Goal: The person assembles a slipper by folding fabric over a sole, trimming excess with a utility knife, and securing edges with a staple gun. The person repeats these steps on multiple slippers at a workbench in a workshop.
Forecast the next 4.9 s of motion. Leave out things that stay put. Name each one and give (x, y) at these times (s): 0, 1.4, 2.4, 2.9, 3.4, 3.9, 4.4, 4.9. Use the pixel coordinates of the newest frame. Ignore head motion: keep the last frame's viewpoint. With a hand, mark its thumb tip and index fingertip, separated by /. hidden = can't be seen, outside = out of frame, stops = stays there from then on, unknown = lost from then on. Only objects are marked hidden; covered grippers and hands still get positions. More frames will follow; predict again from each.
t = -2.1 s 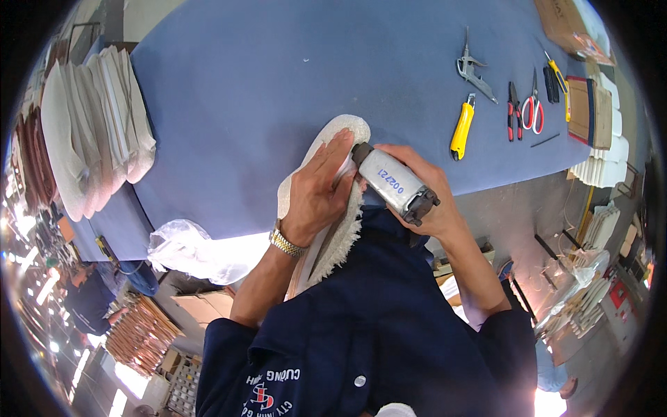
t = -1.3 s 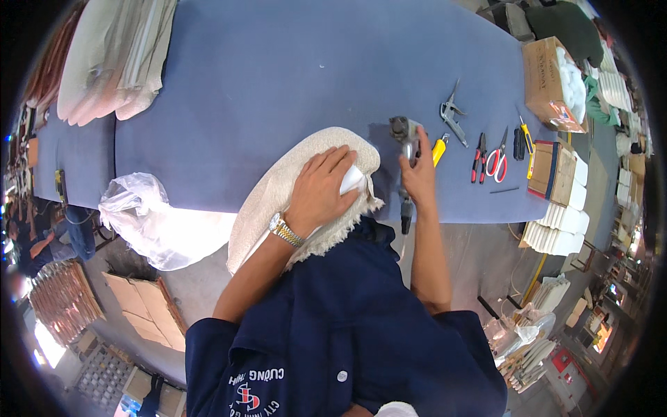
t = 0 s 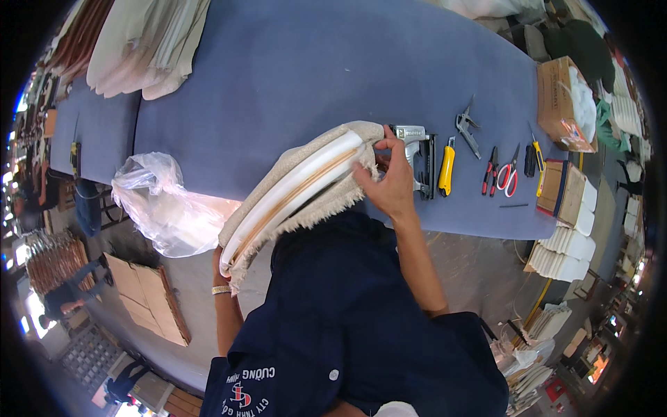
beige fabric-covered padded panel: (294, 190) (283, 155) (304, 182) (312, 180) (297, 182) (306, 199) stops
left hand: (222, 242)/(234, 236) (264, 82)/(268, 51) (260, 217)/(231, 201) (236, 198)/(221, 187) (206, 203)/(196, 201) (360, 177)/(371, 154) (380, 193)/(397, 171) (383, 173)/(398, 160)
right hand: (361, 160)/(376, 147) (331, 72)/(341, 80) (253, 197)/(256, 192) (417, 184)/(417, 176) (382, 169)/(392, 138) (383, 160)/(389, 166) (409, 151)/(391, 148) (416, 150)/(399, 144)

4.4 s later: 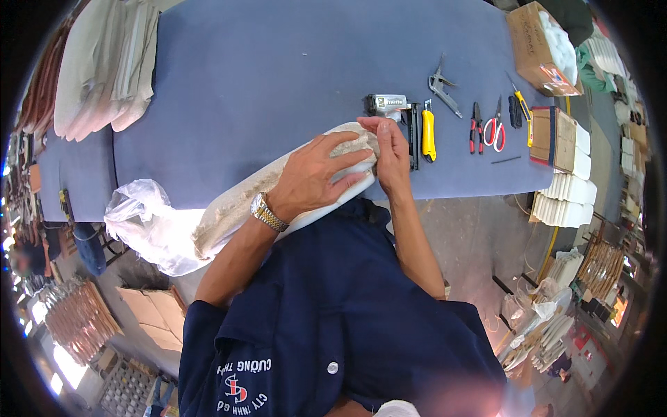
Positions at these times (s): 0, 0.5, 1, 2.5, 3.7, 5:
beige fabric-covered padded panel: (287, 191) (289, 190) (295, 195) (279, 201) (267, 193) (261, 178)
left hand: (358, 173)/(371, 146) (360, 151)/(374, 134) (377, 155)/(378, 140) (194, 245)/(191, 231) (199, 214)/(188, 201) (179, 192)/(176, 178)
right hand: (382, 123)/(363, 123) (390, 120)/(372, 118) (391, 153)/(392, 139) (357, 183)/(327, 151) (198, 203)/(194, 198) (188, 179)/(181, 178)

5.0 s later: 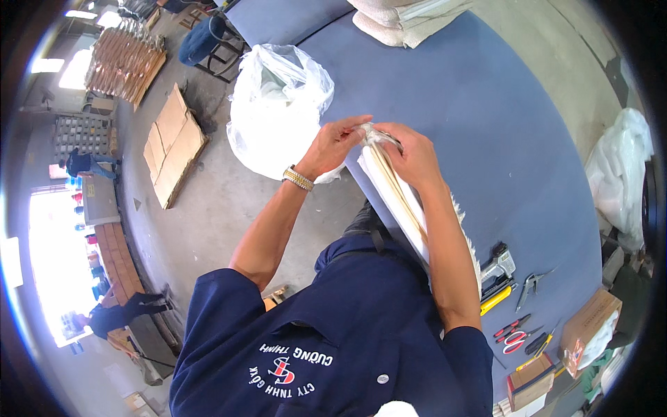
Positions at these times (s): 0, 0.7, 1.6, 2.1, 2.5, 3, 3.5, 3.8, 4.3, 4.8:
beige fabric-covered padded panel: (419, 208) (412, 197) (403, 201) (404, 210) (421, 207) (426, 197) (426, 203) (414, 212) (415, 223) (423, 211)
left hand: (361, 132)/(367, 120) (379, 128)/(382, 116) (367, 134)/(364, 123) (342, 167)/(345, 145) (347, 194)/(345, 171) (372, 170)/(377, 154) (371, 163)/(377, 152) (365, 157)/(365, 156) (364, 152)/(365, 148) (367, 161)/(369, 144)
right hand: (383, 140)/(379, 130) (396, 122)/(400, 126) (381, 142)/(382, 128) (350, 173)/(360, 161) (382, 209)/(380, 199) (384, 178)/(389, 163) (379, 166)/(377, 157) (374, 161)/(376, 158) (370, 163)/(375, 154) (376, 163)/(380, 158)

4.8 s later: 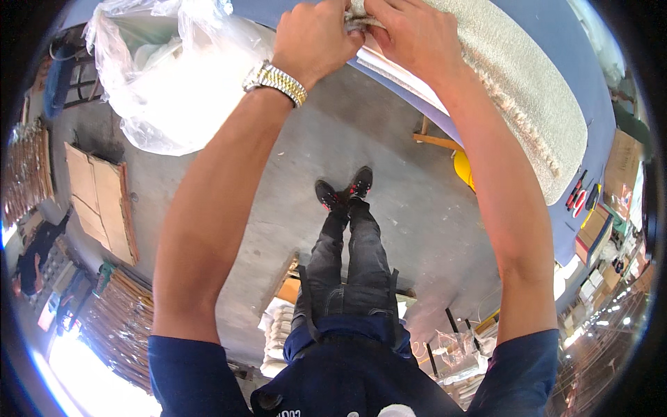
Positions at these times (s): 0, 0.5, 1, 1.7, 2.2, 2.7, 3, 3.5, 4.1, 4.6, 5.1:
beige fabric-covered padded panel: (490, 78) (491, 81) (488, 70) (465, 63) (468, 60) (466, 55) (462, 58) (461, 57) (469, 61) (474, 71) (475, 72)
left hand: (352, 31)/(341, 6) (340, 31)/(332, 12) (348, 22)/(344, 15) (362, 26)/(357, 8) (358, 25)/(353, 4) (365, 31)/(357, 8) (362, 29)/(353, 6) (353, 19)/(355, 4) (329, 150)/(320, 139) (370, 193)/(359, 183) (361, 188)/(351, 177)
right hand: (373, 26)/(376, 17) (354, 27)/(354, 8) (362, 23)/(368, 13) (379, 21)/(381, 7) (376, 20)/(380, 11) (380, 23)/(376, 10) (379, 19)/(371, 4) (385, 23)/(373, 1) (386, 19)/(377, 3) (362, 19)/(364, 8) (365, 19)/(369, 9)

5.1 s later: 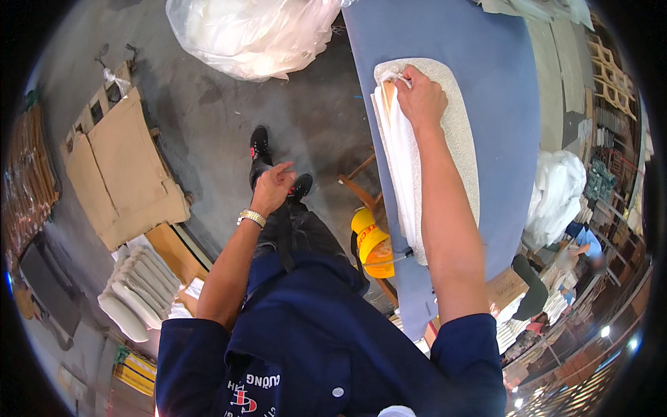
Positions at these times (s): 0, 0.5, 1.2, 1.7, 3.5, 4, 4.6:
beige fabric-covered padded panel: (427, 156) (431, 155) (435, 153) (432, 156) (536, 214) (541, 240) (539, 241)
left hand: (294, 175)/(290, 164) (249, 136)/(248, 126) (379, 85)/(382, 71) (378, 82)/(380, 71) (565, 195)/(568, 174) (549, 226)/(569, 207) (541, 238)/(565, 213)
right hand: (396, 80)/(404, 78) (396, 91)/(402, 83) (392, 89)/(397, 85) (390, 89)/(395, 83) (543, 217)/(550, 220) (565, 245)/(570, 243) (561, 249)/(560, 246)

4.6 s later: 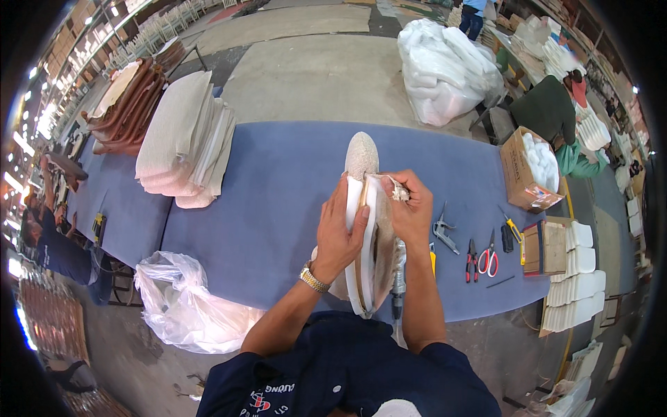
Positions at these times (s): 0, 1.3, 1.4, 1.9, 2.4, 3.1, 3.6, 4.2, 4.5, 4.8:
beige fabric-covered padded panel: (363, 224) (338, 293) (336, 292) (330, 288) stops
yellow-handled staple remover: (432, 261) (437, 264) (444, 255) (313, 237) (344, 255) (354, 258) stops
left hand: (368, 213)/(343, 178) (340, 296)/(342, 254) (340, 288)/(339, 248) (324, 242)/(323, 230) (345, 260)/(351, 236) (353, 265)/(360, 244) (354, 266)/(360, 244) (355, 265)/(361, 246) stops
right hand: (384, 180)/(383, 179) (429, 273)/(434, 278) (430, 267)/(431, 271) (366, 256)/(377, 249) (370, 253)/(374, 256) (372, 257)/(377, 260) (372, 258)/(376, 262) stops

